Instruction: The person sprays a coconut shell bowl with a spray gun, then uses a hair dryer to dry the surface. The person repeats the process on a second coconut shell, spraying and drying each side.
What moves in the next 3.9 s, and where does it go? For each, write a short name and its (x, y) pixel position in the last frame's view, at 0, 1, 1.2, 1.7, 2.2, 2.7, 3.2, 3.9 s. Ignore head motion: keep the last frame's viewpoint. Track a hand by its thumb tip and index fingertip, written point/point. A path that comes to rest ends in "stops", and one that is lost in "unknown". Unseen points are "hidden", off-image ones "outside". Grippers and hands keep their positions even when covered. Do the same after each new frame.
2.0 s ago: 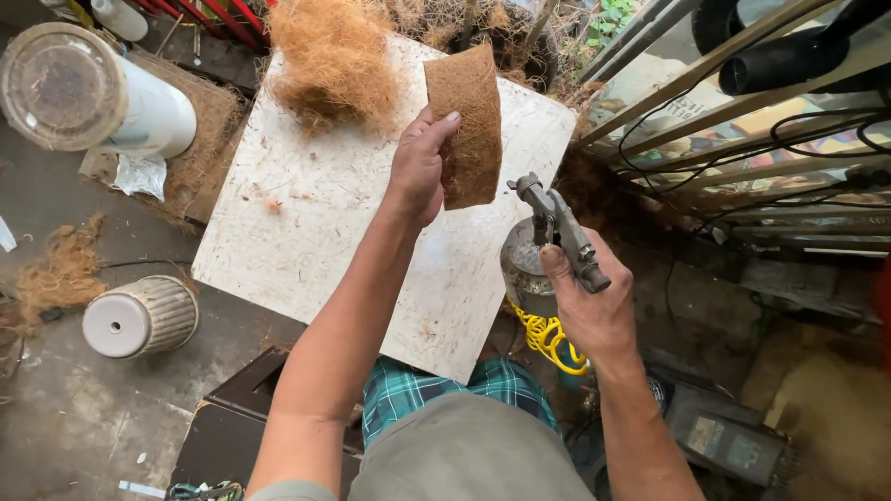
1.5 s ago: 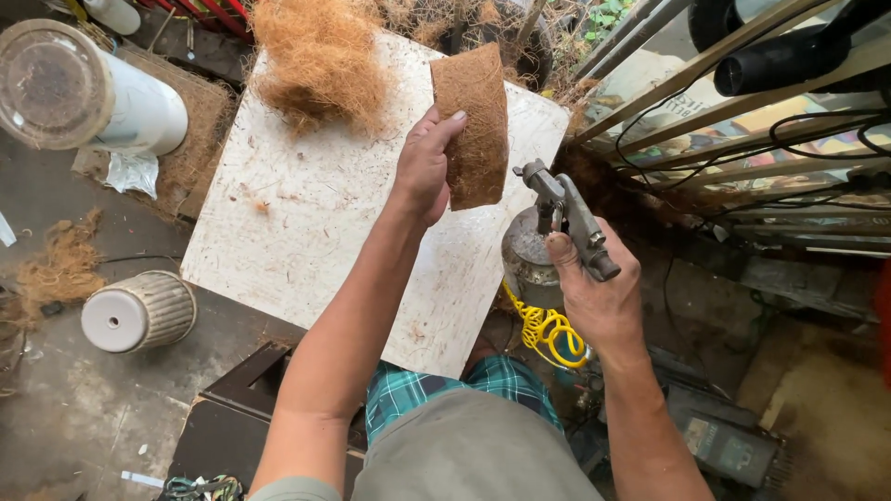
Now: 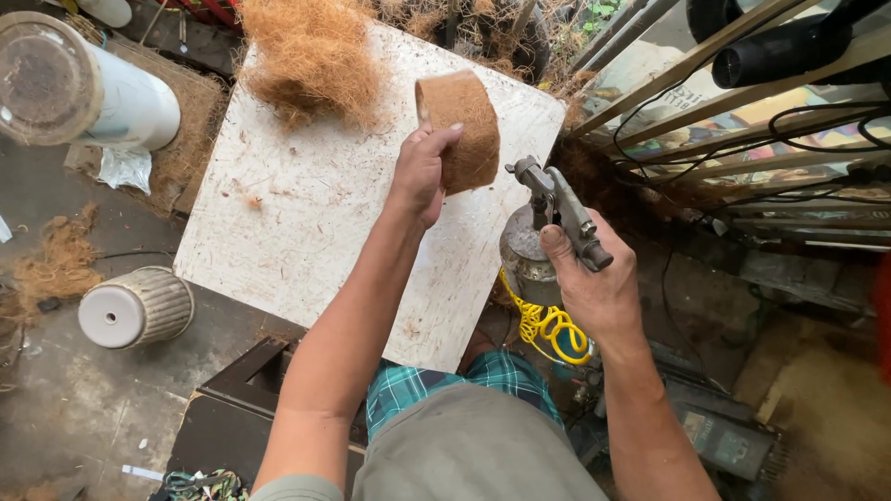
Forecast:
brown coconut fiber bowl: (461, 131) (461, 149) (448, 150) (427, 138) (434, 153) (429, 167) (383, 168) (378, 186)
metal spray gun with yellow hose: (548, 237) (546, 242) (541, 245) (524, 257) (520, 257) (513, 260) (518, 275) (510, 273)
left hand: (457, 124)/(459, 118) (455, 138)/(450, 123) (453, 151)/(444, 136) (442, 154)/(431, 151) (438, 178)/(430, 165) (407, 198)/(412, 166) (338, 207)/(348, 170) (324, 227)/(335, 182)
right hand: (551, 222)/(552, 218) (545, 228)/(547, 231) (540, 231)/(541, 235) (518, 248)/(523, 247) (518, 249)/(522, 244) (502, 253)/(506, 242) (517, 273)/(515, 259) (514, 265)/(512, 264)

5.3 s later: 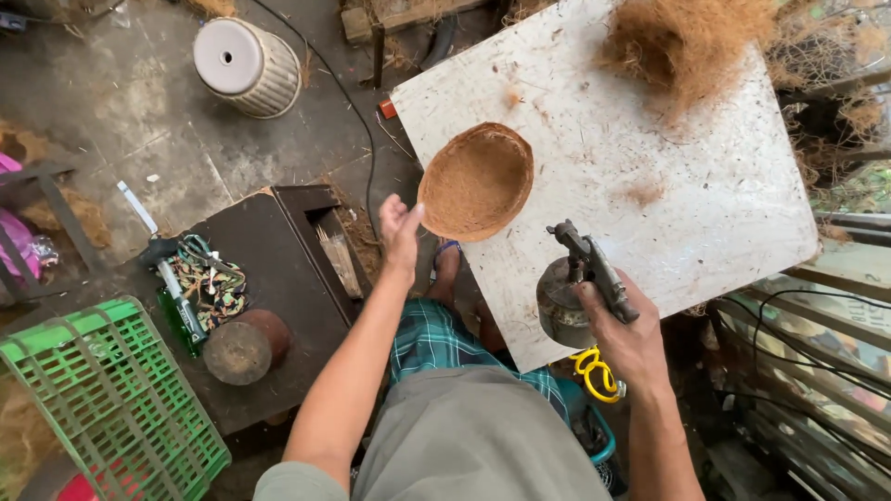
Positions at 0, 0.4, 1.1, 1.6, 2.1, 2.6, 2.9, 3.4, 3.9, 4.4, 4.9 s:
brown coconut fiber bowl: (476, 182) (486, 184) (548, 216) (575, 228) (615, 205) (676, 190) (698, 184) (717, 194) (612, 171) (514, 194) (515, 197)
metal spray gun with yellow hose: (576, 287) (564, 294) (571, 308) (593, 321) (622, 325) (658, 323) (666, 331) (704, 319) (725, 327) (614, 304) (573, 302)
left hand: (432, 211)/(395, 196) (444, 228)/(411, 187) (507, 210)/(492, 111) (537, 218)/(530, 123) (558, 200)/(533, 124) (585, 200)/(575, 163) (604, 206)/(595, 169) (617, 217)/(611, 177) (535, 207)/(531, 184) (496, 255)/(477, 241) (477, 191)/(471, 169)
right hand: (581, 285)/(577, 288) (562, 303)/(562, 280) (556, 323)/(556, 306) (572, 332)/(576, 322) (603, 328)/(608, 307) (667, 315)/(654, 316) (679, 315)/(661, 326) (749, 304)/(708, 311) (774, 315)/(724, 314) (626, 295)/(610, 301) (577, 287)/(570, 297)

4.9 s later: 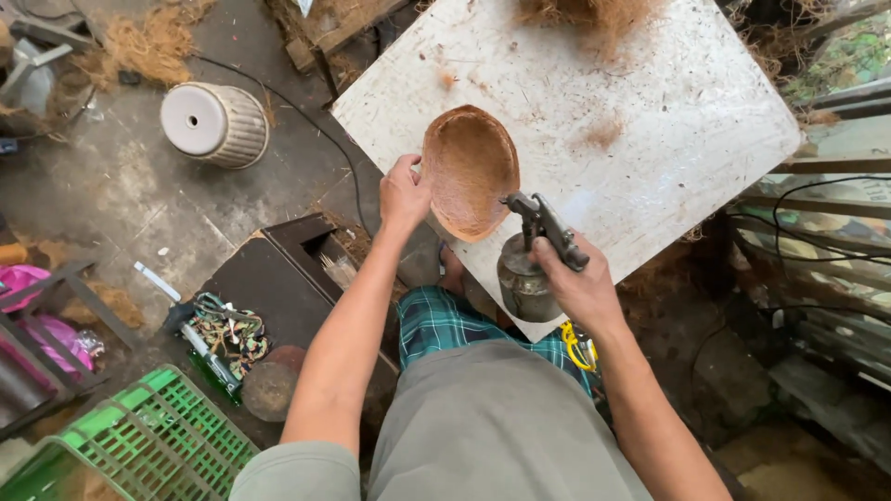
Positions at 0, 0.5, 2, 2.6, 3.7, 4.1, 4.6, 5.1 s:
brown coconut fiber bowl: (471, 173) (486, 166) (468, 181) (493, 172) (574, 200) (563, 186) (548, 180) (571, 197)
metal spray gun with yellow hose: (535, 259) (510, 247) (567, 285) (571, 310) (573, 293) (605, 289) (599, 290) (806, 257)
left hand: (431, 177)/(421, 158) (420, 191)/(416, 157) (453, 142)/(475, 125) (484, 130)/(470, 125) (531, 170)/(519, 123) (523, 178)/(506, 124) (531, 201)/(498, 145) (555, 222)/(559, 142)
right hand: (533, 243)/(532, 254) (512, 234)/(513, 246) (574, 276)/(567, 283) (585, 319)/(573, 311) (560, 310)/(576, 312) (588, 301)/(597, 291) (598, 296)/(601, 281) outside/(883, 255)

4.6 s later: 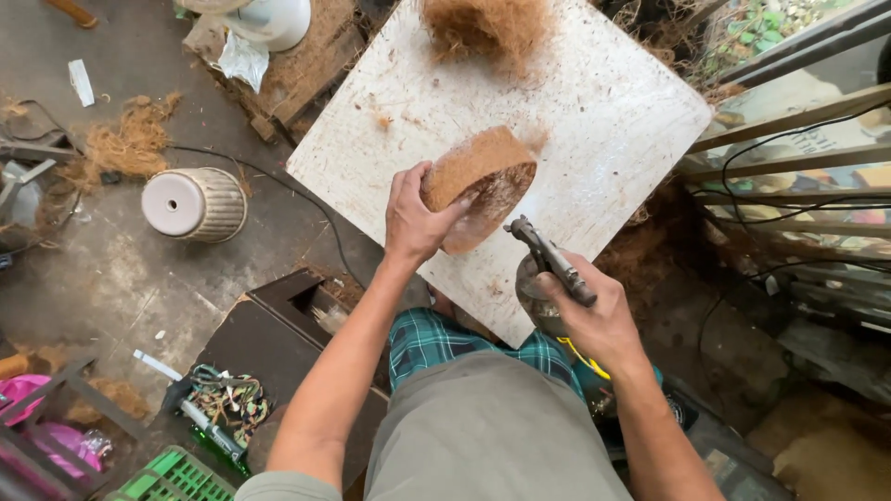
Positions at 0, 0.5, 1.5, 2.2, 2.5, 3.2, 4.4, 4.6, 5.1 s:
brown coconut fiber bowl: (479, 188) (496, 197) (758, 187) (722, 153) (732, 178) (654, 243) (769, 179) (806, 178) (822, 167)
metal spray gun with yellow hose: (548, 278) (704, 207) outside outside stops
left hand: (466, 209)/(429, 166) (490, 222)/(472, 151) (724, 226)/(757, 99) (648, 144)/(612, 115) (645, 185)/(613, 144) (583, 260)/(558, 209) (660, 177)/(659, 161) (722, 170)/(712, 142) (776, 191)/(745, 139)
right hand: (535, 280)/(537, 266) (785, 199)/(760, 188) outside (834, 192)/(809, 117) (859, 185)/(817, 125) (796, 249)/(749, 199) outside/(880, 167) outside outside

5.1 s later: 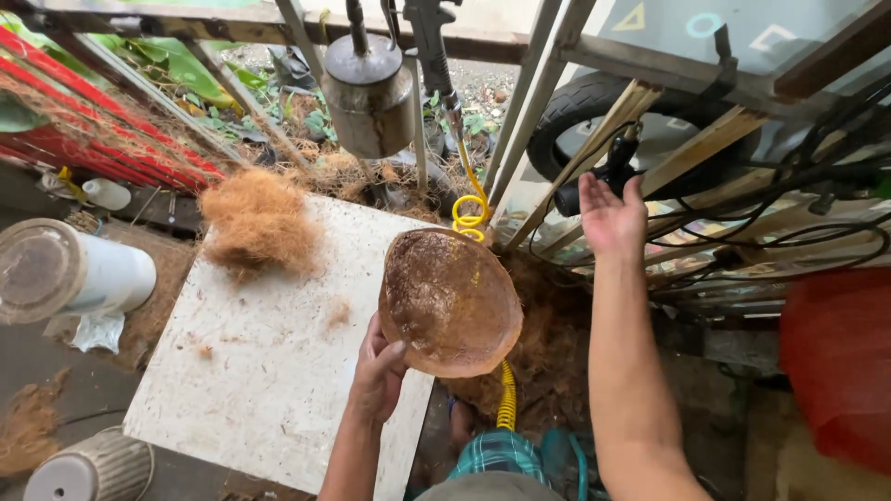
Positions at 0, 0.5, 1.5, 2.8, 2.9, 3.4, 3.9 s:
brown coconut fiber bowl: (450, 303) (451, 301) (335, 331) (182, 466) (181, 469) (187, 487) (160, 497)
black hair dryer: (596, 184) (611, 186) (490, 302) (302, 445) (293, 458) outside outside
left hand: (405, 345)/(402, 298) (401, 359)/(393, 301) (299, 401)/(281, 337) outside/(146, 466) outside/(146, 465) outside/(155, 474) outside/(132, 485)
right hand: (637, 176)/(598, 179) (644, 162)/(625, 156) (489, 394)/(484, 368) outside outside outside outside

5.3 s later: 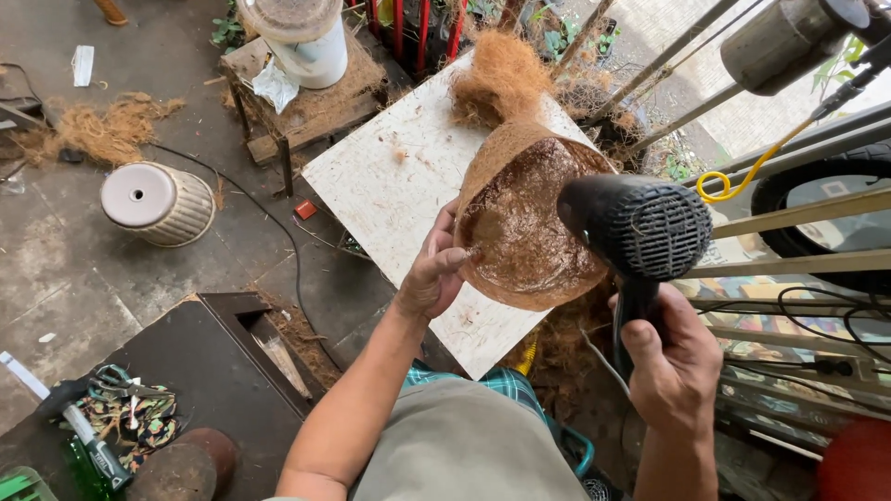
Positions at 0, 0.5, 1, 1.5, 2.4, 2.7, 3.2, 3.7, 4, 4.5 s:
brown coconut fiber bowl: (536, 216) (533, 200) (535, 200) (531, 197) (547, 225) (552, 228) (557, 222) (455, 221) (427, 232) (422, 241)
black hair dryer: (639, 234) (621, 263) (585, 277) (560, 277) (652, 223) (626, 223) (574, 254) (602, 260) (541, 249) (503, 261)
left hand: (464, 255)/(473, 195) (461, 241)/(469, 182) (465, 241)/(470, 181) (462, 241)/(468, 183) (472, 248)/(491, 197) (481, 251)/(499, 200) (481, 246)/(496, 195) (453, 264)/(453, 211) (424, 268)/(444, 243) (391, 270)/(360, 259)
right hand: (636, 324)/(624, 294) (632, 344)/(626, 316) (609, 351)/(592, 339) (591, 348)/(574, 332) (644, 310)/(632, 279) (627, 315)/(609, 269) (600, 334)/(574, 305) (621, 325)/(599, 304) (560, 304)/(544, 294) (521, 299)/(511, 297)

